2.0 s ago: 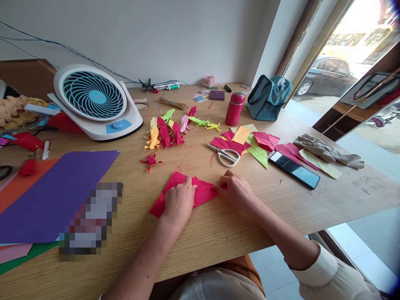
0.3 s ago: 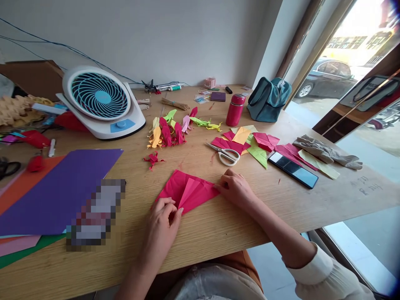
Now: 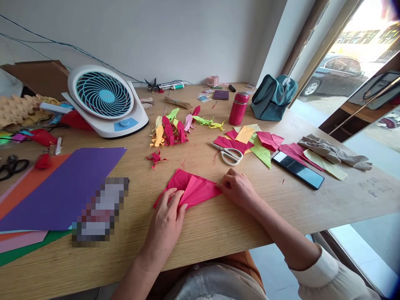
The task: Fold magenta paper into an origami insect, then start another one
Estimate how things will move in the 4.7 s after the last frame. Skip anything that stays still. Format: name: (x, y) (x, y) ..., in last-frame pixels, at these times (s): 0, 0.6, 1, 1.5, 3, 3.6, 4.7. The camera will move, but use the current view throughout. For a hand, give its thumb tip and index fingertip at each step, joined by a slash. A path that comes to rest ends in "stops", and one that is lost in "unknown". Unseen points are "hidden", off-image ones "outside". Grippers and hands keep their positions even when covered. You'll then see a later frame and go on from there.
magenta folded origami paper: (189, 189) (190, 188) (189, 192) (190, 195) (189, 204) (188, 204) (186, 204)
left hand: (183, 203)/(186, 192) (193, 201)/(189, 177) (193, 203)/(187, 179) (206, 194)/(208, 180) (196, 186)/(191, 190) (196, 186)/(190, 190) (201, 185)/(196, 190)
right hand: (219, 185)/(226, 189) (220, 183)/(226, 189) (220, 184)/(226, 189) (220, 184)/(227, 190) (211, 172)/(212, 176) stops

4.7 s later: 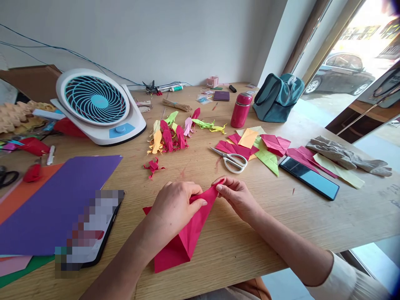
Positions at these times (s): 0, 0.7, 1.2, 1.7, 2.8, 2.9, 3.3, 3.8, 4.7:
magenta folded origami paper: (187, 225) (187, 228) (186, 230) (187, 229) (183, 225) (182, 224) (182, 217) (180, 217) (163, 236)
left hand: (203, 200)/(198, 206) (202, 203)/(195, 210) (201, 202)/(194, 209) (200, 203)/(193, 211) (201, 200)/(195, 205) (199, 199)/(195, 202) (195, 195)/(190, 199) (193, 195)/(188, 200) (182, 209)/(172, 215)
right hand: (216, 186)/(214, 189) (216, 185)/(211, 188) (217, 185)/(211, 187) (218, 184)/(212, 188) (219, 180)/(213, 185) (220, 180)/(213, 185) (222, 176)/(215, 180) (222, 177)/(215, 180) (212, 203)/(218, 204)

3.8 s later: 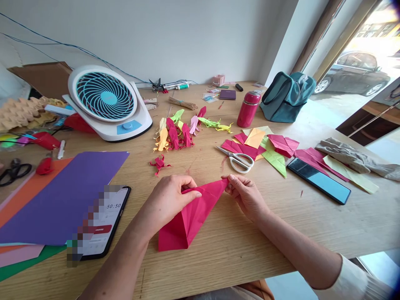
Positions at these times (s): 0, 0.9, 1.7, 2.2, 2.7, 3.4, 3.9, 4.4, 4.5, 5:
magenta folded origami paper: (187, 214) (170, 232) (169, 239) (168, 235) (174, 227) (179, 222) (173, 222) stops
left hand: (200, 193)/(194, 198) (188, 207)/(178, 212) (188, 214)/(178, 216) (188, 208)/(183, 212) (183, 203)/(185, 202) (197, 218)/(193, 213) (207, 235)/(206, 203) (212, 236)/(209, 202) stops
right hand: (229, 176)/(222, 179) (219, 202)/(224, 203) (222, 208)/(225, 210) (223, 204)/(225, 206) (225, 201)/(231, 205) (227, 201)/(230, 205) (227, 201)/(227, 203) (235, 204)/(224, 199) (234, 216)/(219, 206) (227, 219)/(221, 217)

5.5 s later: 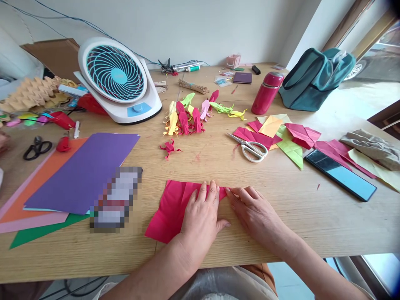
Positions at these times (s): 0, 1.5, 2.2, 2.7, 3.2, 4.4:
left hand: (226, 221)/(218, 189) (227, 221)/(221, 191) (226, 225)/(221, 192) (228, 227)/(221, 193) (224, 227)/(221, 193) (211, 213)/(215, 197)
right hand: (233, 209)/(229, 203) (235, 206)/(224, 198) (230, 210)/(225, 196) (231, 211)/(224, 198) (230, 211)/(225, 201) (228, 213)/(213, 198)

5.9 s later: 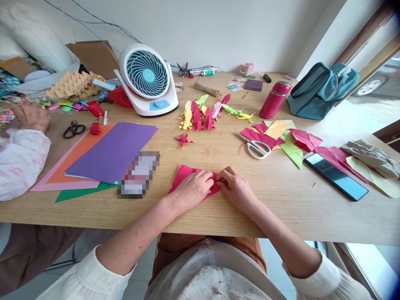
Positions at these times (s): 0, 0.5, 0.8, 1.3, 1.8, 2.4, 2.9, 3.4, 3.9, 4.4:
left hand: (210, 188)/(212, 186) (199, 190)/(210, 185) (199, 191)/(211, 183) (201, 192)/(209, 189) (202, 201)/(208, 194) (228, 225)/(213, 193) (231, 237)/(209, 196) (219, 242)/(204, 203) (215, 244)/(203, 205) (212, 238)/(203, 205)
right hand: (221, 182)/(218, 182) (214, 187)/(215, 182) (208, 193)/(213, 180) (212, 178)/(201, 178) (207, 179)/(198, 175) (210, 178)/(197, 173) (210, 178)/(198, 173) (210, 178)/(197, 173) (214, 176)/(202, 171) (209, 219)/(201, 200)

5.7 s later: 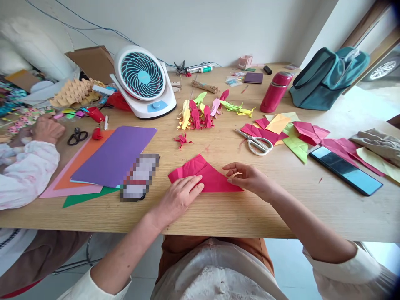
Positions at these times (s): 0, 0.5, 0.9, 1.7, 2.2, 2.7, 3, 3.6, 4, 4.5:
magenta folded origami paper: (203, 175) (207, 156) (209, 151) (201, 151) (205, 154) (206, 155) (209, 154) (215, 149) (215, 148) (209, 152)
left hand: (196, 193)/(204, 188) (210, 166)/(211, 168) (216, 162)/(219, 161) (202, 160)/(206, 162) (212, 164)/(215, 165) (212, 165)/(215, 166) (207, 162)/(211, 164) (197, 156)/(200, 157) (195, 154)/(198, 152) (199, 157)/(202, 158)
right hand: (228, 181)/(223, 172) (224, 166)/(223, 168) (225, 162)/(224, 165) (245, 151)/(242, 151) (225, 163)/(220, 165) (226, 165)/(222, 166) (229, 163)/(225, 164) (240, 156)/(237, 157) (239, 156)/(236, 157) (235, 158)/(233, 161)

